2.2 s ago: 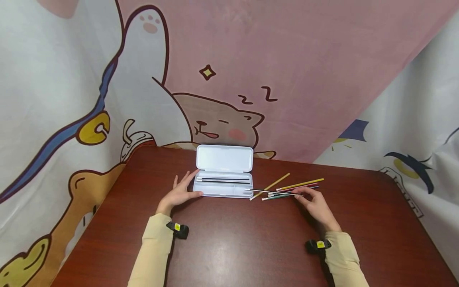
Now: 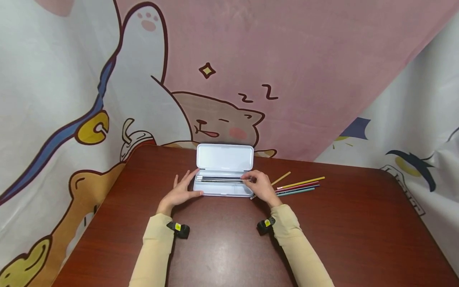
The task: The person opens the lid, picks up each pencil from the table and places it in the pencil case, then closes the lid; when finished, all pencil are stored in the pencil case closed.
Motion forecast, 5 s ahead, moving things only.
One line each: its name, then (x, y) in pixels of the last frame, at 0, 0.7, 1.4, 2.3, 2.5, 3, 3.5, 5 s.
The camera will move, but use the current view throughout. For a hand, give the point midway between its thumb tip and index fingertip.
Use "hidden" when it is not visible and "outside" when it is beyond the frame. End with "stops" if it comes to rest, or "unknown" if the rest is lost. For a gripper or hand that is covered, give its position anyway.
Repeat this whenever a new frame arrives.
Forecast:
light blue pencil: (290, 193) (290, 193) (290, 193) (290, 193) (290, 193) (290, 194) (288, 196) (264, 186)
right hand: (248, 180) (261, 182) (283, 184) (310, 189) (314, 189) (316, 192) (313, 196) (288, 188)

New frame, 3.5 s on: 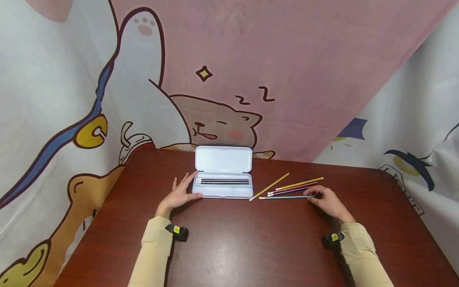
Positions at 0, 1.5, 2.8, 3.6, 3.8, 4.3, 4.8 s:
light blue pencil: (286, 197) (262, 187) (223, 176) stops
right hand: (312, 197) (287, 189) (250, 176) (253, 176) (257, 177) (278, 181) (299, 183)

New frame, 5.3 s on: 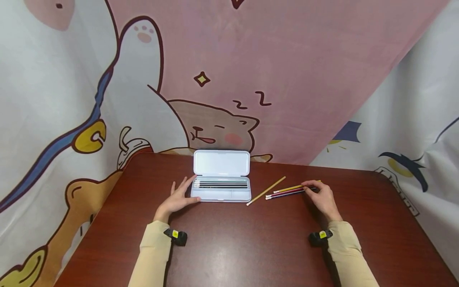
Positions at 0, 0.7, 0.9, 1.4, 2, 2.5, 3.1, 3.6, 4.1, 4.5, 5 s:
dark blue pencil: (290, 195) (291, 195) (290, 197) (288, 199) (281, 195) (265, 190) (247, 185) (228, 184) (221, 184) stops
right hand: (309, 186) (313, 191) (309, 196) (308, 199) (299, 196) (284, 192) (266, 188) (248, 186) (240, 186) (243, 184) (262, 183)

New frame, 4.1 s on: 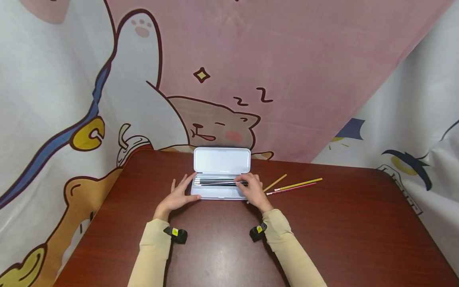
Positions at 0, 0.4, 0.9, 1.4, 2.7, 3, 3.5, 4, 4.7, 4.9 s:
red pencil: (291, 188) (291, 188) (291, 188) (291, 188) (294, 193) (296, 195) (297, 196) (297, 198) (272, 192) (264, 190)
right hand: (240, 184) (243, 182) (263, 181) (285, 181) (316, 186) (319, 191) (317, 197) (316, 201) (291, 195) (284, 192)

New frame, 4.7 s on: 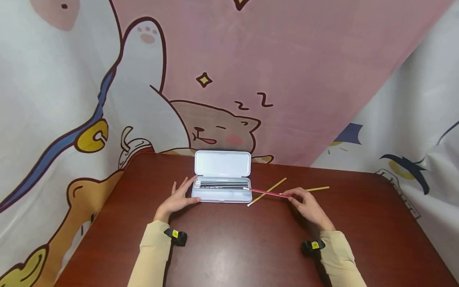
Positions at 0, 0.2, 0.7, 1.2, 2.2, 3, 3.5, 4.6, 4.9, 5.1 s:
red pencil: (272, 194) (264, 191) (253, 185) (240, 184) (221, 185) stops
right hand: (291, 197) (284, 195) (271, 188) (258, 186) (241, 184) (266, 186) (288, 188) (322, 188) stops

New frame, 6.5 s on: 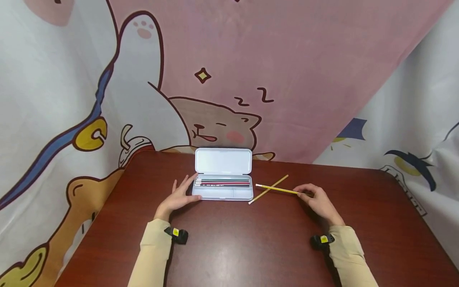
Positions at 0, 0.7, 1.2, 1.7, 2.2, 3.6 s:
yellow pencil: (283, 190) (260, 184) (243, 178) (223, 180) stops
right hand: (302, 193) (278, 188) (260, 181) (244, 181) (242, 180) (275, 175)

